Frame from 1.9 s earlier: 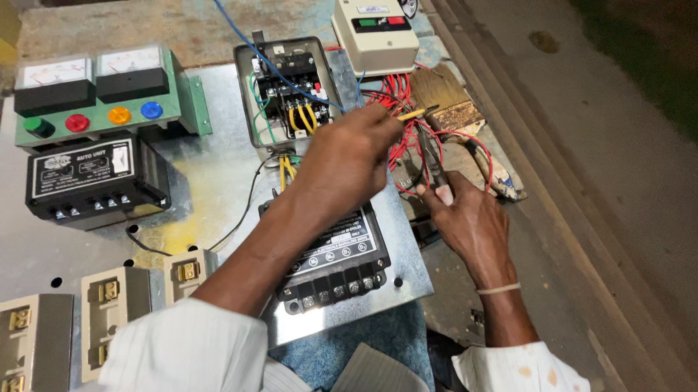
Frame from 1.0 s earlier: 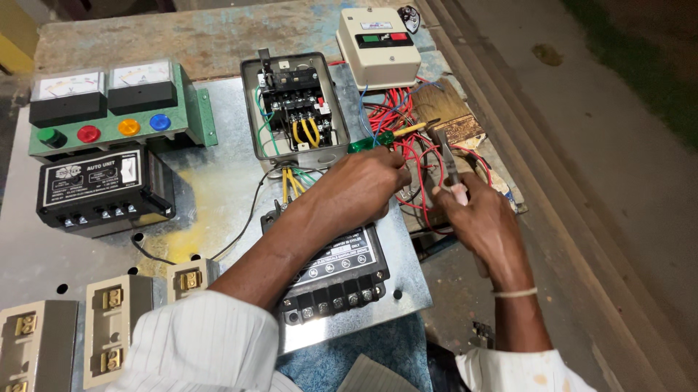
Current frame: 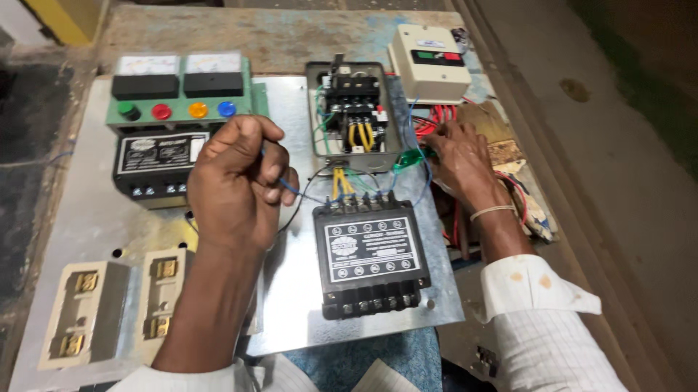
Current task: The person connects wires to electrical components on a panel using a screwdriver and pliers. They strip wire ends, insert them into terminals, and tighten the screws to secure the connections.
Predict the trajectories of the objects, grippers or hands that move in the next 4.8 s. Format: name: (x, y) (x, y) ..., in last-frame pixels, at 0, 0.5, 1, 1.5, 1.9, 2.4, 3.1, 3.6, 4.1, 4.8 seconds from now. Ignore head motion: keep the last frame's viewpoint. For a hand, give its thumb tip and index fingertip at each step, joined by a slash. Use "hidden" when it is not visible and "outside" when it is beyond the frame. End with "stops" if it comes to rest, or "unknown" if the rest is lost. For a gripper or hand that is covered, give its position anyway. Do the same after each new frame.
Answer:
green-handled screwdriver with yellow shaft: (420, 154) (453, 69) (388, 151) (464, 143) (466, 104) (500, 72) (245, 120) (38, 138) outside outside
long blue wire: (311, 198) (232, 253) (254, 281) (251, 264) (267, 271) (268, 271) (219, 246) (206, 304) (218, 313) (216, 309)
short blue wire scrap: (412, 106) hidden hidden hidden hidden (522, 35) hidden hidden hidden hidden
left hand: (244, 119)/(270, 137) (173, 144)/(192, 162) (234, 157)/(248, 176) (220, 142)/(234, 160) (259, 154)/(271, 173) (247, 159)/(266, 170) (135, 137)/(157, 133) (168, 201)/(172, 202) (191, 214)/(196, 218) (190, 215)/(197, 216)
right hand: (432, 163)/(425, 141) (461, 79)/(485, 89) (420, 136)/(418, 143) (481, 123)/(478, 125) (456, 117)/(459, 123) (503, 94)/(512, 110) (407, 35)/(389, 77) (317, 12)/(273, 74) (254, 40)/(228, 107) (115, 23)/(136, 66)

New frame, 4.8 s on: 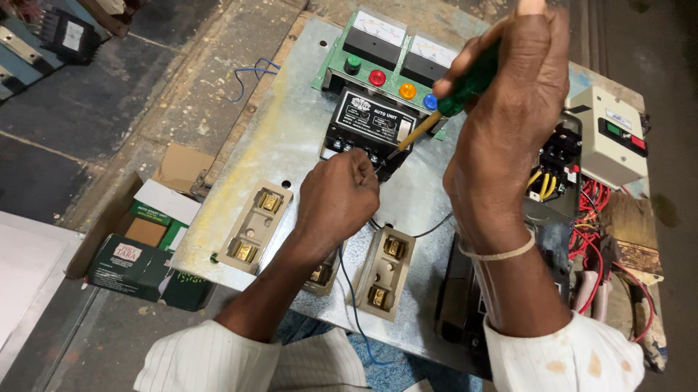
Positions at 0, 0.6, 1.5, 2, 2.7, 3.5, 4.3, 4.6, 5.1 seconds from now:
green-handled screwdriver with yellow shaft: (447, 107) (444, 99) (471, 111) (470, 114) (568, 98) (509, 240) hidden hidden (646, 224)
long blue wire: (347, 278) (348, 276) (350, 279) (351, 278) (347, 276) (351, 256) (471, 239) (430, 237) (442, 223)
thin black wire: (431, 230) (431, 230) (431, 230) (431, 230) (431, 230) (394, 221) (517, 182) (497, 147) (497, 153)
left hand: (365, 181)/(368, 184) (368, 178)/(370, 183) (369, 176)/(373, 178) (372, 176)/(375, 177) (355, 168)/(365, 161) (367, 150)/(374, 143) (456, 105)/(466, 105) (465, 126)/(470, 128) (430, 123)/(433, 125)
right hand: (544, 9)/(489, 47) (547, 4)/(488, 84) (491, 76)/(507, 53) (488, 88)/(529, 59) (652, 65)/(650, 60) (421, 229)/(409, 226) (532, 183)/(532, 194) (528, 168)/(531, 175) (594, 195)/(590, 200)

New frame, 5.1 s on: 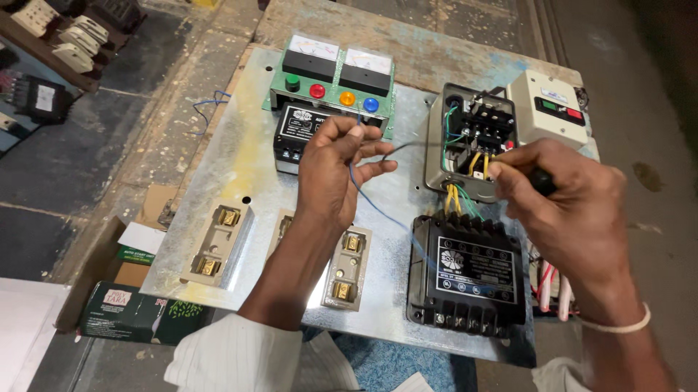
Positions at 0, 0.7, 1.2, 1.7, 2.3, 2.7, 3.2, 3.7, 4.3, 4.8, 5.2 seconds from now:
green-handled screwdriver with yellow shaft: (542, 182) (538, 242) (524, 252) (518, 231) (512, 211) (559, 249) (556, 223) (496, 216) (457, 222) (365, 205) (361, 191)
long blue wire: (387, 216) (387, 215) (387, 207) (383, 189) (388, 181) (337, 216) (297, 250) (310, 253) (313, 259) (318, 259) (316, 254)
thin black wire: (420, 144) (395, 199) (392, 200) (404, 196) (378, 177) (362, 228) (368, 213) (373, 237) (338, 223) (336, 195) (333, 241)
left hand: (358, 128)/(361, 129) (353, 131)/(367, 119) (346, 127)/(359, 119) (288, 99)/(300, 105) (284, 105)/(294, 108) (278, 120)/(289, 126) (279, 142)/(289, 148) (317, 151)/(324, 153) (315, 154)/(322, 151) (317, 153)/(321, 149) (316, 143)/(320, 138)
right hand: (497, 165)/(497, 170) (431, 227)/(433, 219) (415, 219)/(420, 209) (442, 219)/(443, 213) (468, 213)/(480, 225) (417, 249)/(415, 230) (431, 189)/(430, 181) (379, 192)/(373, 177) (356, 208)/(356, 194) (332, 217)/(354, 195) (321, 220)/(338, 186)

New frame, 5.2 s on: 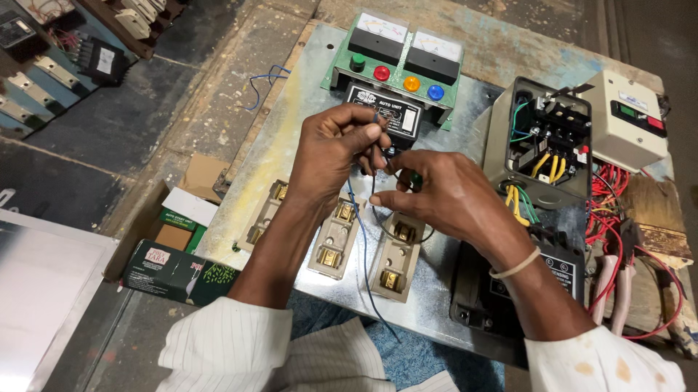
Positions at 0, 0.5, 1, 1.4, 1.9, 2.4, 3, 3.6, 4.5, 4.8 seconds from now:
green-handled screwdriver with yellow shaft: (419, 182) (418, 169) (487, 210) (479, 207) (470, 208) (456, 208) (456, 208) (459, 208) (586, 237) (535, 121)
long blue wire: (364, 240) (362, 232) (362, 231) (361, 232) (357, 241) (347, 248) (360, 230) (333, 225) (362, 226) (353, 244)
thin black wire: (384, 229) (416, 223) (384, 212) (386, 221) (384, 222) (376, 224) (368, 162) (370, 164) (435, 187) (418, 200)
left hand: (378, 128)/(383, 123) (387, 119)/(395, 109) (390, 124)/(400, 118) (388, 128)/(401, 119) (386, 143)/(396, 139) (371, 145)/(380, 138) (355, 121)/(362, 113) (359, 118)/(366, 123) (373, 108)/(389, 91) (400, 126)/(409, 124)
right hand: (376, 206)/(394, 174) (373, 184)/(396, 171) (383, 170)/(391, 168) (378, 160)/(388, 160) (376, 176)/(390, 174) (369, 190)/(374, 184) (369, 193)/(374, 193) (369, 191)/(379, 194) (453, 158)/(476, 161) (497, 127)/(524, 95)

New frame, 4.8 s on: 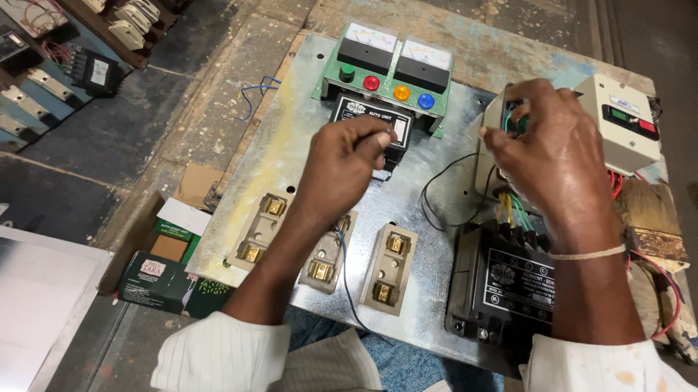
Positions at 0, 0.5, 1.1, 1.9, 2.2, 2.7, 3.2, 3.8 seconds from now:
green-handled screwdriver with yellow shaft: (521, 128) (476, 157) (545, 193) (536, 113) (509, 118) (459, 111) (428, 98) (427, 102)
long blue wire: (344, 256) (352, 260) (365, 260) (343, 281) stops
left hand: (388, 137)/(397, 135) (411, 158)/(416, 161) (411, 167)/(416, 172) (349, 184)/(351, 184) (350, 186)/(356, 184) (353, 185)/(358, 183) (354, 185)/(360, 179) (358, 182)/(362, 179)
right hand: (484, 135)/(510, 103) (435, 149)/(432, 133) (436, 155)/(440, 161) (602, 45)/(560, 85) (617, 45)/(554, 83) (610, 33)/(527, 74) outside/(457, 42) outside/(455, 50)

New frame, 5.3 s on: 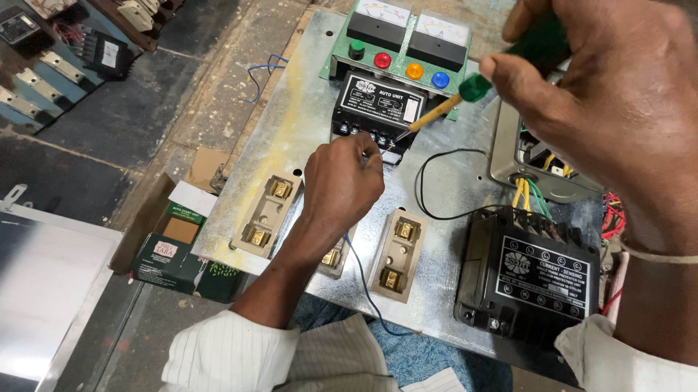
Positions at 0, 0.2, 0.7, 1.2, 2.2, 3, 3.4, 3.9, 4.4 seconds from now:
green-handled screwdriver with yellow shaft: (472, 89) (471, 85) (477, 86) (478, 86) (467, 84) (457, 81) (461, 82) (470, 62) (465, 71)
long blue wire: (359, 265) (359, 265) (361, 266) (363, 264) (362, 265) (364, 267) (368, 266) (371, 250) (370, 242)
left hand: (375, 162)/(376, 159) (376, 159)/(375, 158) (377, 156)/(378, 152) (378, 151)/(377, 157) (383, 146)/(380, 152) (387, 151)/(384, 155) (391, 149)/(385, 153) (380, 147)/(384, 141) (425, 119)/(437, 108)
right hand: (488, 58)/(517, 42) (491, 67)/(513, 23) (491, 56)/(518, 33) (491, 57)/(529, 35) (485, 65)/(494, 9) (463, 41)/(469, 8) (458, 34)/outside (472, 16)/outside outside/(465, 52)

